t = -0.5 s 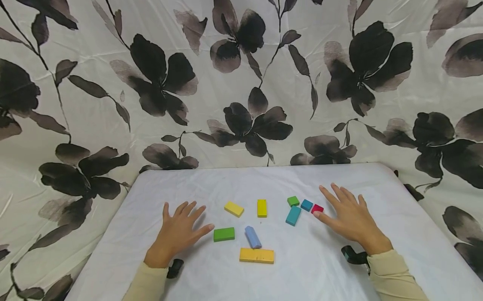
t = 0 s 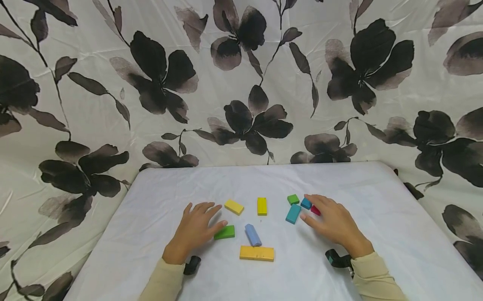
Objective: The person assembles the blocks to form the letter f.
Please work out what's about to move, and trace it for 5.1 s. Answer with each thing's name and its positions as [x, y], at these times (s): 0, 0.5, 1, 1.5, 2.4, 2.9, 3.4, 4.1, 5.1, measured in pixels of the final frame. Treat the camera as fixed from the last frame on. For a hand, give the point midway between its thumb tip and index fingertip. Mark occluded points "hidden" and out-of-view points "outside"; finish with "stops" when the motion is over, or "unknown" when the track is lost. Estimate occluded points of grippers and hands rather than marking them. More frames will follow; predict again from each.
long orange-yellow block: [257, 253] [257, 253] [257, 253] [257, 253] [257, 253] [257, 253] [257, 253] [258, 249] [264, 237]
left hand: [217, 214] [226, 216] [231, 220] [237, 226] [239, 244] [241, 251] [240, 251] [241, 246] [247, 229]
right hand: [295, 204] [286, 215] [278, 221] [270, 230] [263, 248] [264, 253] [262, 253] [263, 249] [267, 240]

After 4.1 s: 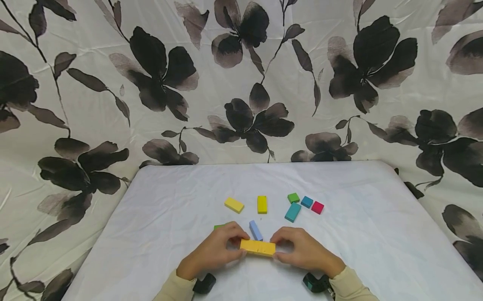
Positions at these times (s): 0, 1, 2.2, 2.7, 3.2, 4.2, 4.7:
long orange-yellow block: [258, 247] [265, 236] [270, 226] [270, 228] [272, 229] [273, 235] [274, 237]
left hand: [241, 245] [247, 228] [256, 212] [260, 213] [264, 214] [266, 221] [267, 224]
right hand: [264, 248] [267, 239] [270, 232] [268, 232] [268, 232] [268, 237] [268, 240]

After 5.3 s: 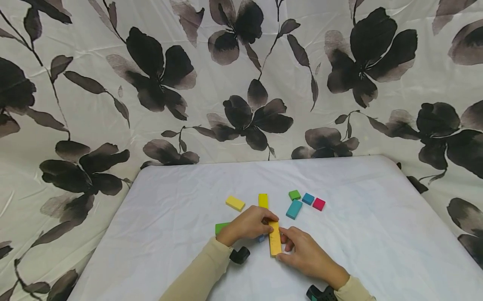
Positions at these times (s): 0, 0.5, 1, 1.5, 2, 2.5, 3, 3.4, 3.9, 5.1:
left hand: [268, 224] [269, 226] [269, 225] [269, 225] [265, 219] [247, 209] [234, 207] [229, 210] stops
right hand: [269, 243] [269, 245] [269, 244] [269, 245] [269, 245] [268, 242] [269, 240] [270, 237] [266, 228] [246, 219]

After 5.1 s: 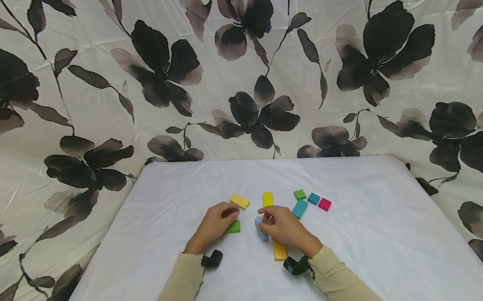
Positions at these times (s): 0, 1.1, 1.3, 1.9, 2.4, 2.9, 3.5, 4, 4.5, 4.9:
light blue block: [261, 229] [261, 229] [261, 228] [270, 214] [275, 210] [277, 210] [278, 211] [277, 212] stops
left hand: [232, 210] [234, 209] [235, 209] [242, 212] [255, 223] [266, 237] [270, 247] [272, 252] stops
right hand: [251, 219] [251, 221] [252, 218] [264, 205] [269, 201] [273, 201] [274, 202] [273, 204] stops

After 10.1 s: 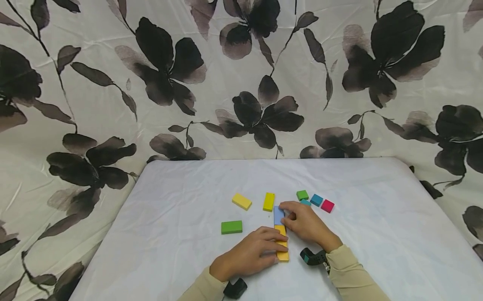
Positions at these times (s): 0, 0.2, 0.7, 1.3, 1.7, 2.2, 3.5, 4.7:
right hand: [272, 213] [272, 214] [271, 216] [272, 208] [269, 198] [268, 192] [263, 195] [261, 198]

